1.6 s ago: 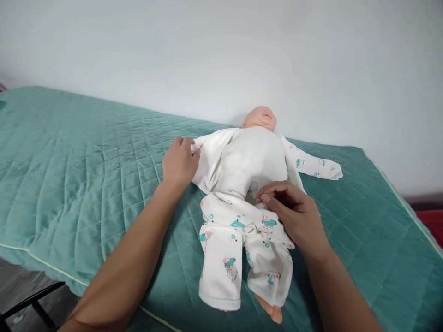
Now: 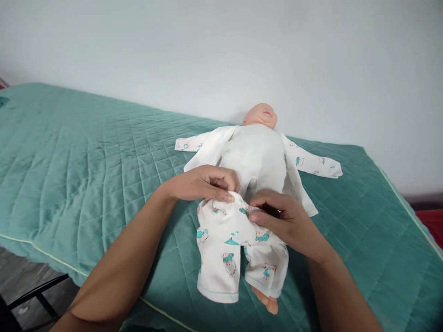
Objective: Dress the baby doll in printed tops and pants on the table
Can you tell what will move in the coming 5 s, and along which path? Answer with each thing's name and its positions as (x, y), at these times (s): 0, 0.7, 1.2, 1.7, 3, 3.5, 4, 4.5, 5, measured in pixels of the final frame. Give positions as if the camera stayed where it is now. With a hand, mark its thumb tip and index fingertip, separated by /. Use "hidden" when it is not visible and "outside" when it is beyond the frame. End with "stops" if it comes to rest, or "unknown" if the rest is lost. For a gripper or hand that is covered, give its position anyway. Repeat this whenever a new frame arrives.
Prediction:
printed baby pants: (242, 242) (244, 218) (244, 218) (247, 221) (245, 220) (252, 221) (249, 221) stops
baby doll: (252, 160) (252, 160) (252, 160) (252, 160) (257, 150) (264, 147) (262, 149) (260, 150) (257, 151)
left hand: (235, 199)/(227, 198) (224, 155)/(215, 161) (229, 164)/(221, 168) (227, 173)/(223, 172) (229, 172)/(232, 162) (229, 166)/(236, 158) (233, 168)/(237, 159) (237, 170)/(240, 160) (234, 167)/(237, 160)
right hand: (247, 211)/(255, 217) (288, 182)/(293, 193) (287, 170)/(288, 173) (287, 171)/(288, 175) (278, 184)/(275, 180) (279, 182)/(272, 165) (281, 179)/(273, 168) (273, 178)/(269, 169) (282, 177)/(277, 175)

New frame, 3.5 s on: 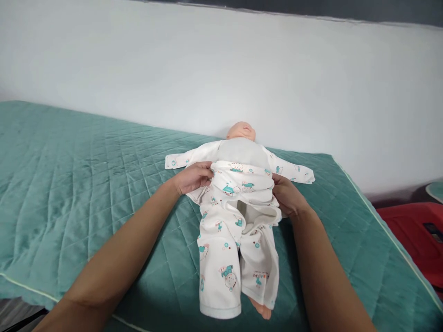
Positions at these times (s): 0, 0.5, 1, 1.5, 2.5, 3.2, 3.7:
right hand: (260, 190)/(253, 175) (261, 187)/(255, 177) (255, 187)/(251, 178) (263, 186)/(259, 183) (261, 182)/(260, 179) (254, 179)/(259, 174) (253, 164)/(257, 169)

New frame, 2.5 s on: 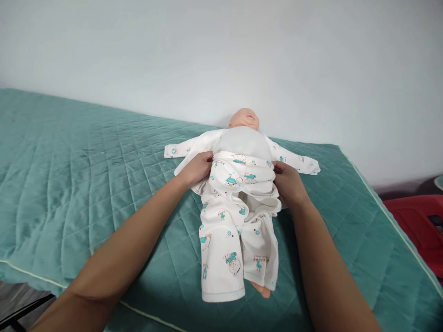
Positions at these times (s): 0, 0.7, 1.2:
right hand: (265, 173)/(264, 169) (258, 168)/(263, 164) (257, 153)/(262, 158)

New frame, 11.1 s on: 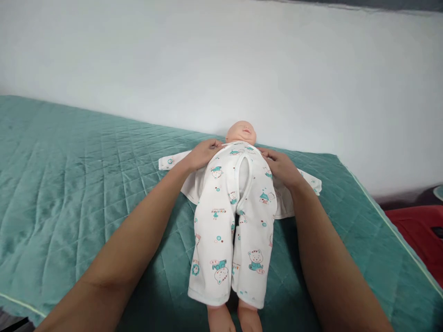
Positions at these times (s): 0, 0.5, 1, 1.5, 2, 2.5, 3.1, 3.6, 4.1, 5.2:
printed baby pants: (234, 214) (235, 213) (235, 214) (237, 228) (239, 258) (237, 252) (238, 266) (240, 243) (236, 225) (244, 227)
baby doll: (237, 164) (238, 163) (239, 167) (240, 174) stops
left hand: (226, 148)/(222, 153) (223, 144)/(219, 148) (210, 172)/(217, 160) (198, 290)/(206, 279) (191, 325)/(204, 322) (201, 323)/(207, 320) (182, 326)/(189, 327) (203, 219)/(212, 210) (217, 216)/(222, 207) (216, 224)/(223, 219)
right hand: (259, 156)/(264, 165) (260, 148)/(262, 155) (273, 172)/(265, 162) (260, 297)/(262, 280) outside (220, 324)/(215, 322) outside (269, 326)/outside (265, 215)/(258, 209) (278, 224)/(276, 237)

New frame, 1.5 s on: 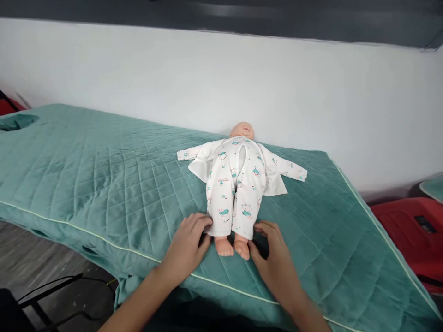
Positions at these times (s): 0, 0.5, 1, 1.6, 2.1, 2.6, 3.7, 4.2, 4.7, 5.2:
printed baby pants: (235, 187) (235, 194) (234, 192) (234, 194) (237, 196) (236, 194) (241, 193) (240, 191) (239, 191) (237, 197)
left hand: (208, 234)/(214, 227) (205, 247)/(214, 244) (211, 245)/(215, 244) (200, 247)/(203, 249) (212, 193)/(218, 188) (222, 192)/(226, 187) (221, 198)/(226, 196) (220, 198)/(229, 195) (223, 193)/(225, 192) (202, 178)/(201, 167)
right hand: (252, 240)/(253, 228) (255, 252)/(249, 252) (224, 244)/(221, 241) (236, 245)/(231, 250) (255, 244)/(257, 256) (259, 193)/(254, 190) (268, 196)/(266, 206) (258, 202)/(252, 195) (258, 202)/(250, 205) (279, 187)/(273, 185)

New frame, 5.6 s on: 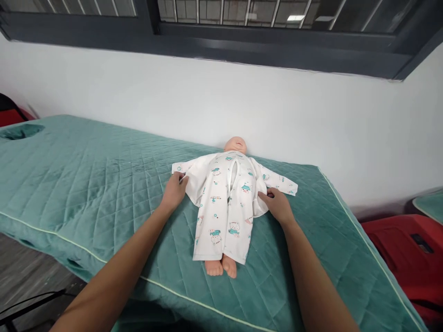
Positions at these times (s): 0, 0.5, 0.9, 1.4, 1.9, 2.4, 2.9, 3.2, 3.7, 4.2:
printed baby top: (199, 174) (222, 169) (222, 170) (232, 177) (232, 182) (231, 182) (231, 183) stops
left hand: (187, 177)/(186, 180) (229, 193)/(228, 191) (219, 197)/(224, 187) (228, 150)/(231, 148) (232, 151)/(233, 154) (233, 146)/(233, 146) (235, 151)/(237, 151) (236, 150)/(237, 149) (235, 152)/(240, 149) (234, 157)/(239, 148)
right hand: (259, 192)/(264, 197) (279, 183)/(269, 184) (253, 181)/(253, 171) (256, 165)/(257, 168) (237, 151)/(243, 156) (241, 155)/(242, 158) (239, 153)/(236, 152) (237, 155)/(236, 153) (233, 159)/(235, 156) (233, 161)/(234, 155)

